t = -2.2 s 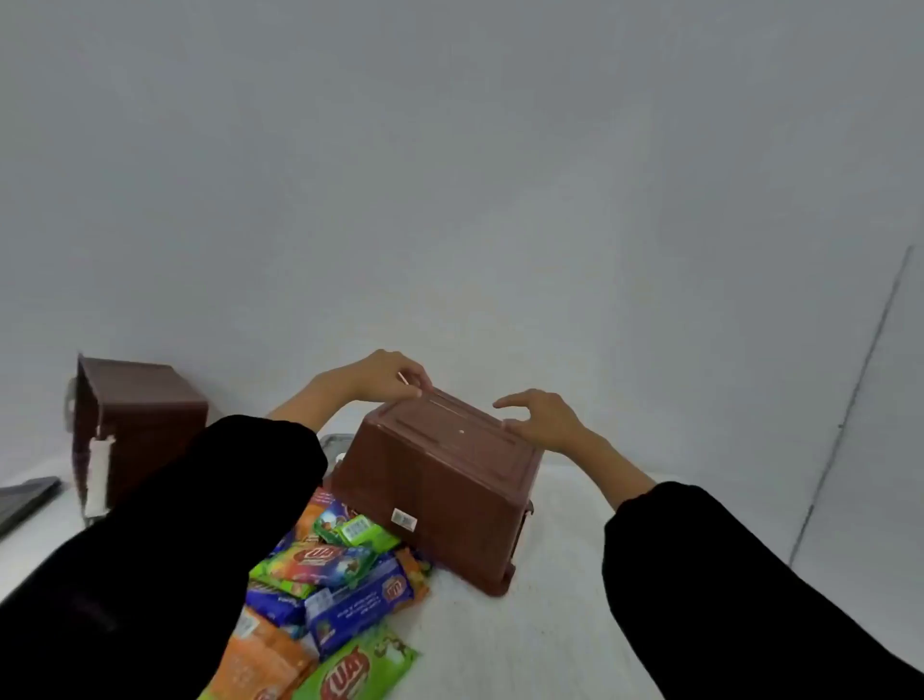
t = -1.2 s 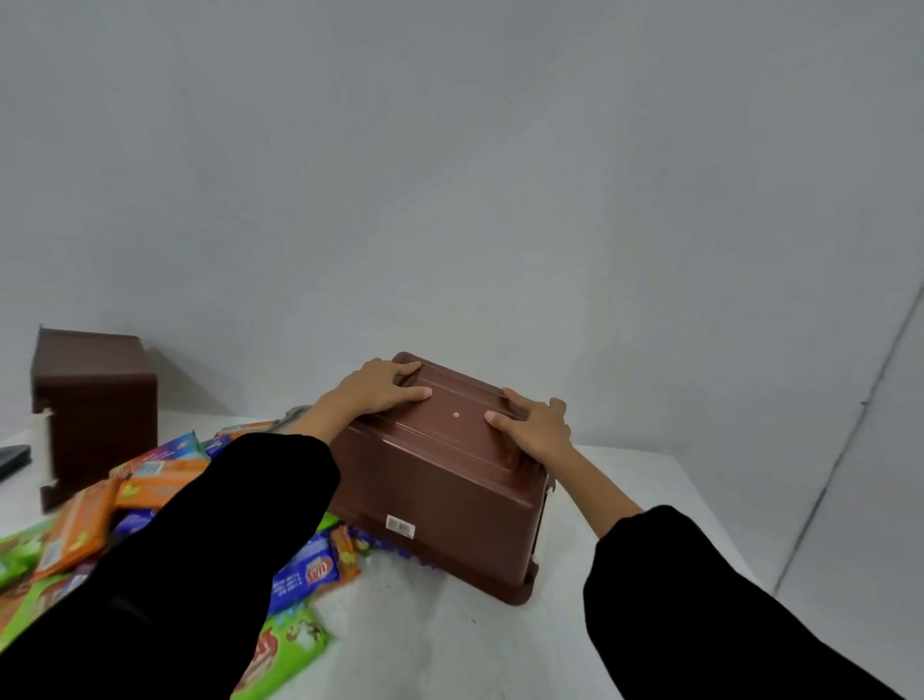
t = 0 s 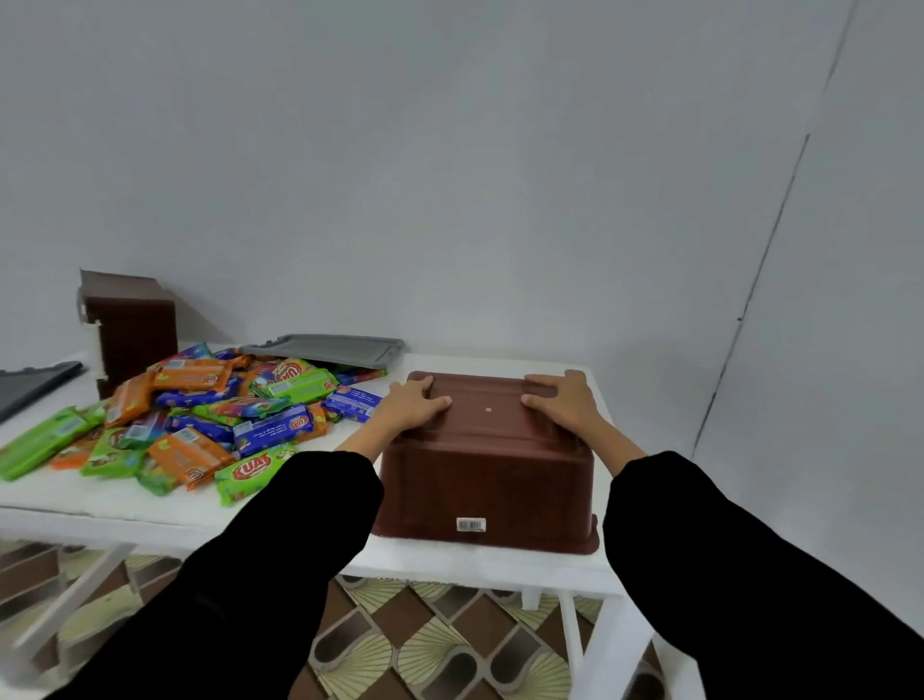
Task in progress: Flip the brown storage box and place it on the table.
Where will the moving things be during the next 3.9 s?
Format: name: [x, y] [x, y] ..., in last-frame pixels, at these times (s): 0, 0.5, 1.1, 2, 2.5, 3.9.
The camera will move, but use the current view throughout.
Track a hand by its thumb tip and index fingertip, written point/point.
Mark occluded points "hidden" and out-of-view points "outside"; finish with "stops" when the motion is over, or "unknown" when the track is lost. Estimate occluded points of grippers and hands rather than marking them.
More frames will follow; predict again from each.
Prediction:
brown storage box: [488, 459] [484, 461] [491, 406] [504, 425] [506, 422] [498, 445]
left hand: [450, 397]/[427, 376] [443, 466]/[417, 410] [463, 403]/[425, 335] [436, 365]/[426, 326] [434, 438]/[407, 381] [402, 392]/[380, 384]
right hand: [519, 398]/[525, 379] [516, 485]/[572, 424] [538, 408]/[565, 361] [559, 393]/[598, 350] [570, 455]/[593, 401] [610, 427]/[599, 434]

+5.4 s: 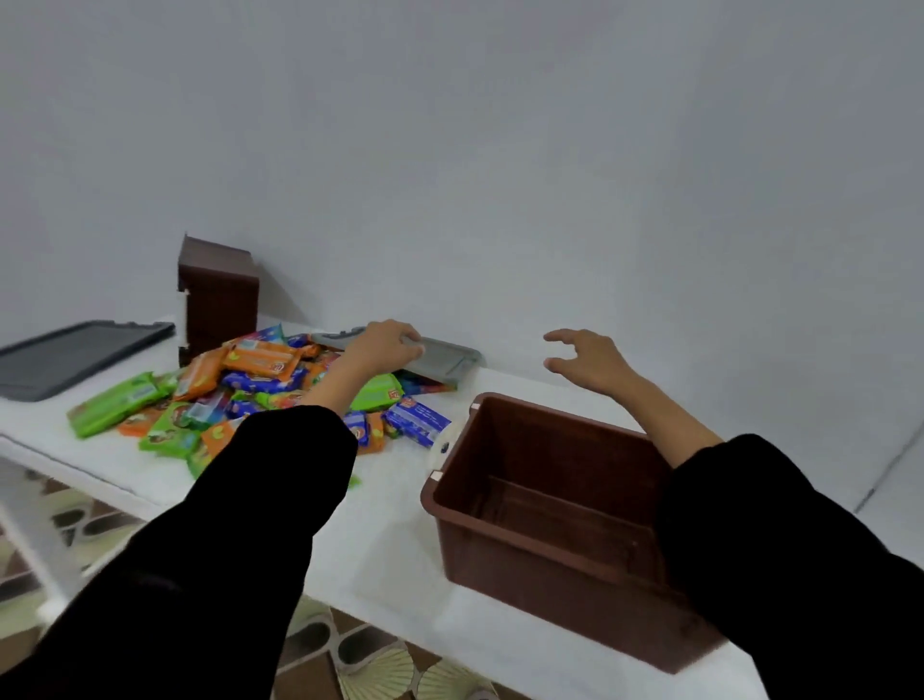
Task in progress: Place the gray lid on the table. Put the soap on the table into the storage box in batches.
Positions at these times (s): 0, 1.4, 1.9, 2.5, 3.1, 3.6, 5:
gray plastic lid: [426, 357] [415, 349] [441, 323] [618, 314] [626, 332] [623, 328] [619, 336]
rainbow soap packet: [286, 400] [286, 400] [286, 400] [286, 400] [286, 400] [286, 400] [315, 413]
left hand: [422, 347]/[418, 342] [376, 338]/[366, 303] [427, 338]/[397, 284] [585, 348]/[592, 277] [579, 367]/[591, 300] [572, 340]/[570, 293] [322, 426]/[323, 386]
right hand: [546, 362]/[543, 336] [433, 345]/[438, 320] [464, 334]/[471, 287] [634, 351]/[680, 302] [640, 366]/[687, 325] [637, 341]/[669, 305] [372, 408]/[335, 375]

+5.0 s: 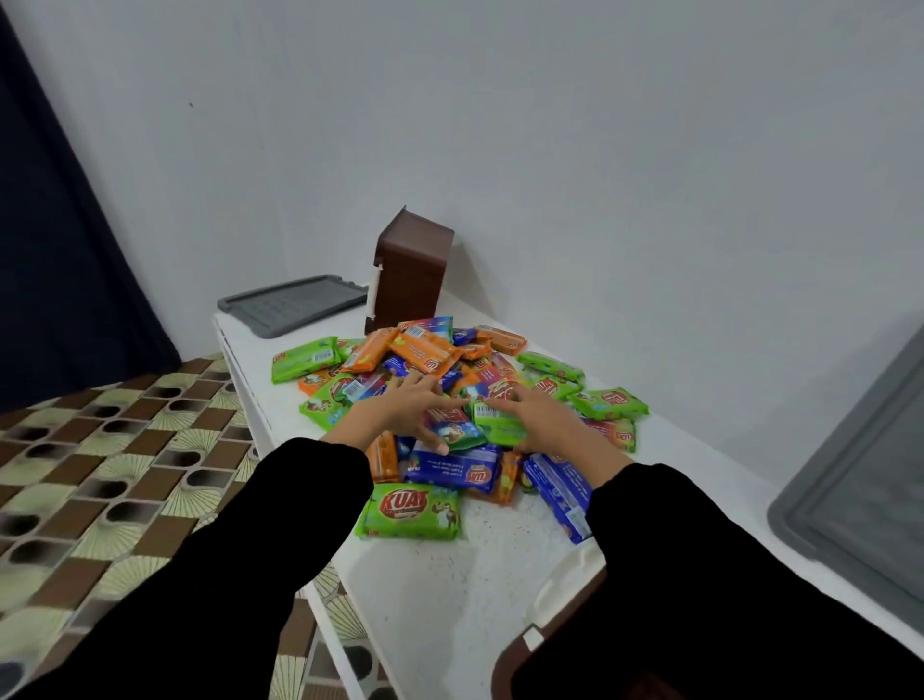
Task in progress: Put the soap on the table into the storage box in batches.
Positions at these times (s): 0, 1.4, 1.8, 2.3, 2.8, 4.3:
rainbow soap packet: [453, 426] [713, 491] [754, 693] outside [709, 699] [739, 660]
green soap packet: [501, 423] [919, 605] outside outside outside outside
left hand: [449, 450]/[467, 400] [737, 584]/[747, 509] outside/[798, 684] outside/[733, 687] outside/[754, 685] [406, 447]/[364, 401]
right hand: [512, 445]/[483, 391] [869, 635]/[896, 510] outside outside outside [427, 487]/[432, 431]

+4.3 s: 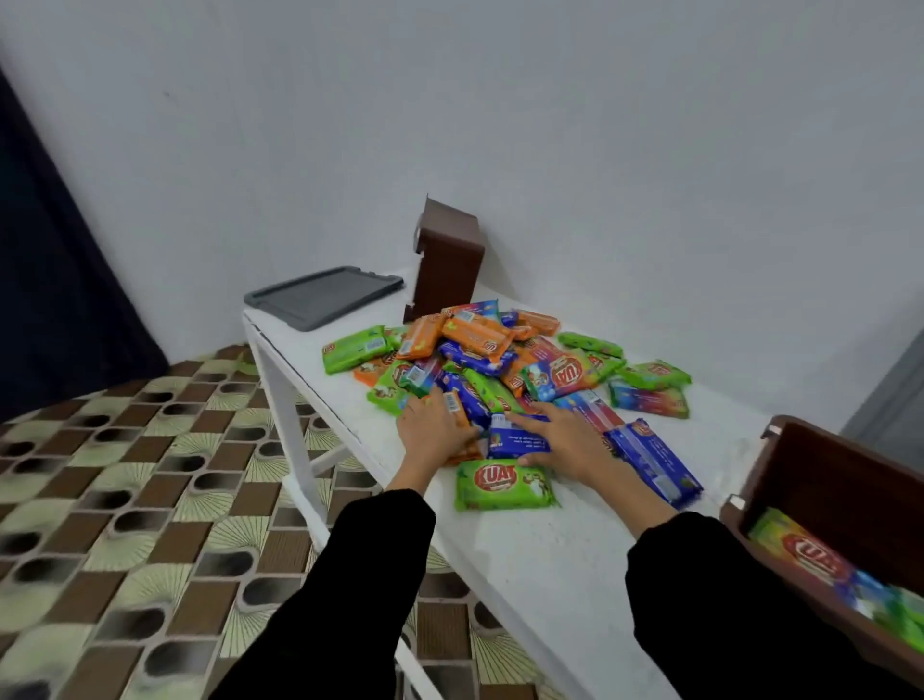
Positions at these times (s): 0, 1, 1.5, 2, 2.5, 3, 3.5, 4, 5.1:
orange soap packet: [456, 426] [777, 397] [904, 585] [892, 595] [881, 586] [870, 580] [828, 571] stops
blue soap packet: [520, 436] [838, 402] outside outside outside outside outside outside outside
rainbow soap packet: hidden hidden [453, 433] [453, 433] [453, 433] [453, 433] [450, 432] [447, 431] [831, 432]
green soap packet: [505, 483] [505, 483] [505, 483] [505, 483] [505, 483] [505, 483] [505, 483] [491, 493] outside
left hand: [483, 426]/[432, 385] [734, 420]/[771, 353] [821, 573]/outside [819, 588]/outside [818, 578]/[903, 562] [825, 580]/[880, 561] [588, 384]/[595, 367] [450, 460]/[442, 414] [820, 452]/[826, 409]
right hand: [512, 461]/[506, 409] [804, 421]/[816, 344] outside outside outside outside [664, 405]/[659, 366] [485, 520]/[476, 462] outside

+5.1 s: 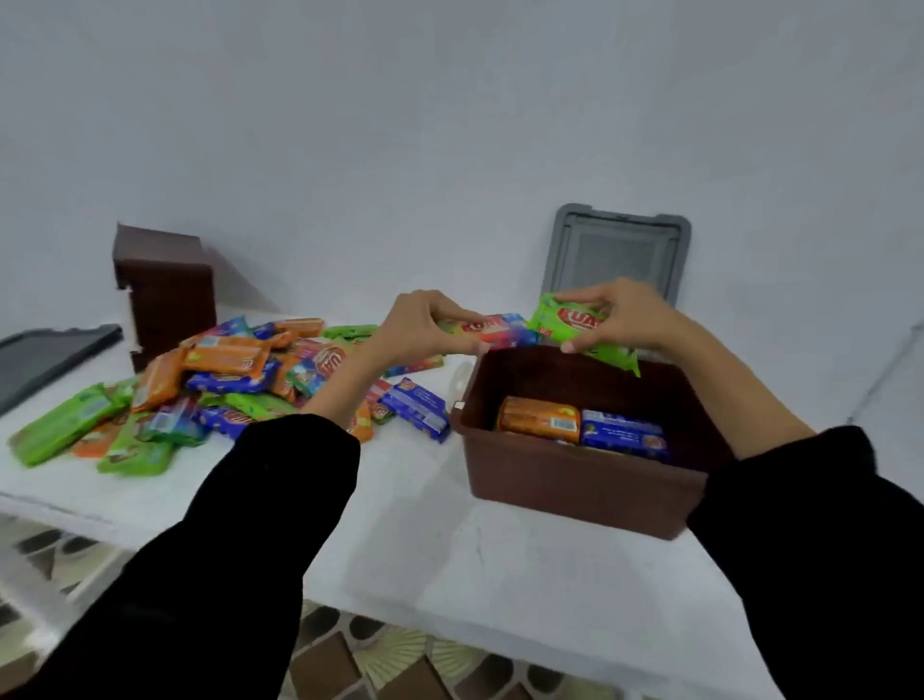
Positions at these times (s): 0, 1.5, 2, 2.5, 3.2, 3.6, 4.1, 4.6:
rainbow soap packet: [488, 332] [536, 411] stops
green soap packet: [585, 326] [615, 422] stops
green soap packet: [134, 446] [134, 446] [134, 446] [135, 440] [184, 507] [201, 493] [307, 332] [539, 339]
orange soap packet: [360, 420] [360, 420] [360, 420] [313, 433] [321, 465] [329, 467] [389, 315] [614, 348]
left hand: [485, 347]/[484, 319] [532, 346]/[534, 334] [236, 398]/[229, 381] [172, 457]/[132, 424] [202, 538]/[168, 505] [223, 504]/[193, 486] [327, 352]/[306, 320] [532, 368]/[547, 334]
right hand: [561, 349]/[555, 298] [566, 393]/[560, 357] [326, 393]/[319, 355] [307, 453]/[289, 416] [318, 488]/[298, 450] [326, 487]/[312, 445] [386, 335]/[375, 290] [610, 372]/[596, 314]

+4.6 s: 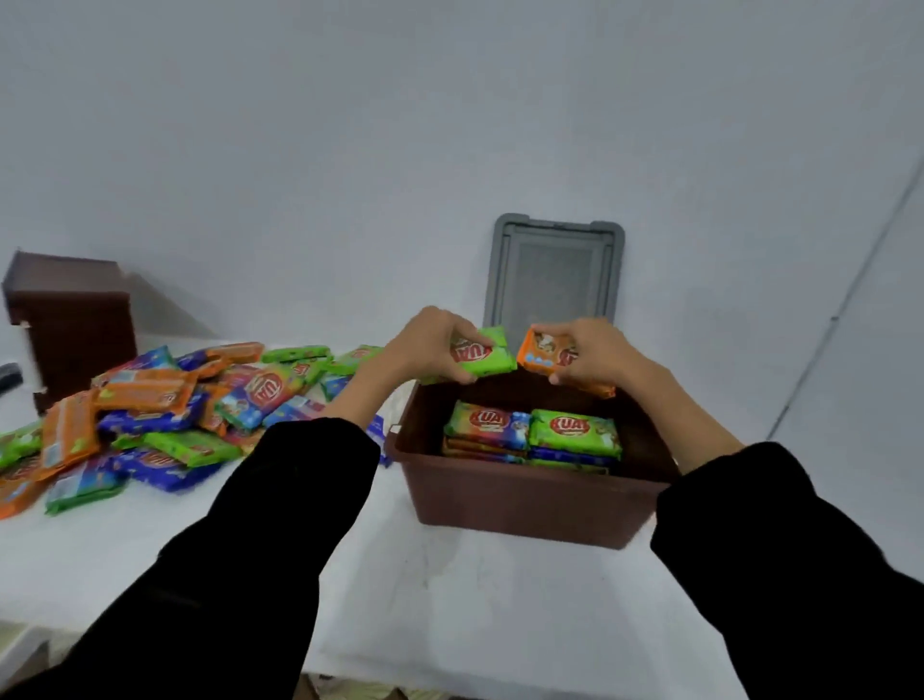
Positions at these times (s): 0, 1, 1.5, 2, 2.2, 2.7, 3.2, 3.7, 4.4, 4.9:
green soap packet: [476, 354] [509, 417] [492, 413] stops
orange soap packet: [556, 357] [561, 419] stops
orange soap packet: [146, 390] [146, 390] [146, 390] [150, 387] [152, 386] [156, 391] [169, 386] [319, 330] [504, 407] [501, 406]
rainbow soap packet: [261, 393] [261, 393] [261, 393] [261, 393] [258, 394] [249, 387] [259, 363] [418, 315] [573, 408] [567, 409]
left hand: [471, 384]/[485, 348] [508, 442]/[529, 393] [460, 361]/[469, 347] [206, 363]/[207, 343] [180, 402]/[167, 364] [185, 395]/[173, 369] [185, 399]/[173, 361] [330, 350]/[339, 306] [514, 417]/[526, 386] [496, 425]/[514, 386]
right hand: [549, 382]/[534, 325] [561, 444]/[551, 390] [499, 375]/[501, 351] [285, 375]/[273, 340] [271, 413]/[238, 364] [232, 397]/[235, 358] [258, 380]/[245, 339] [417, 339]/[404, 291] [573, 425]/[564, 379] [558, 425]/[552, 382]

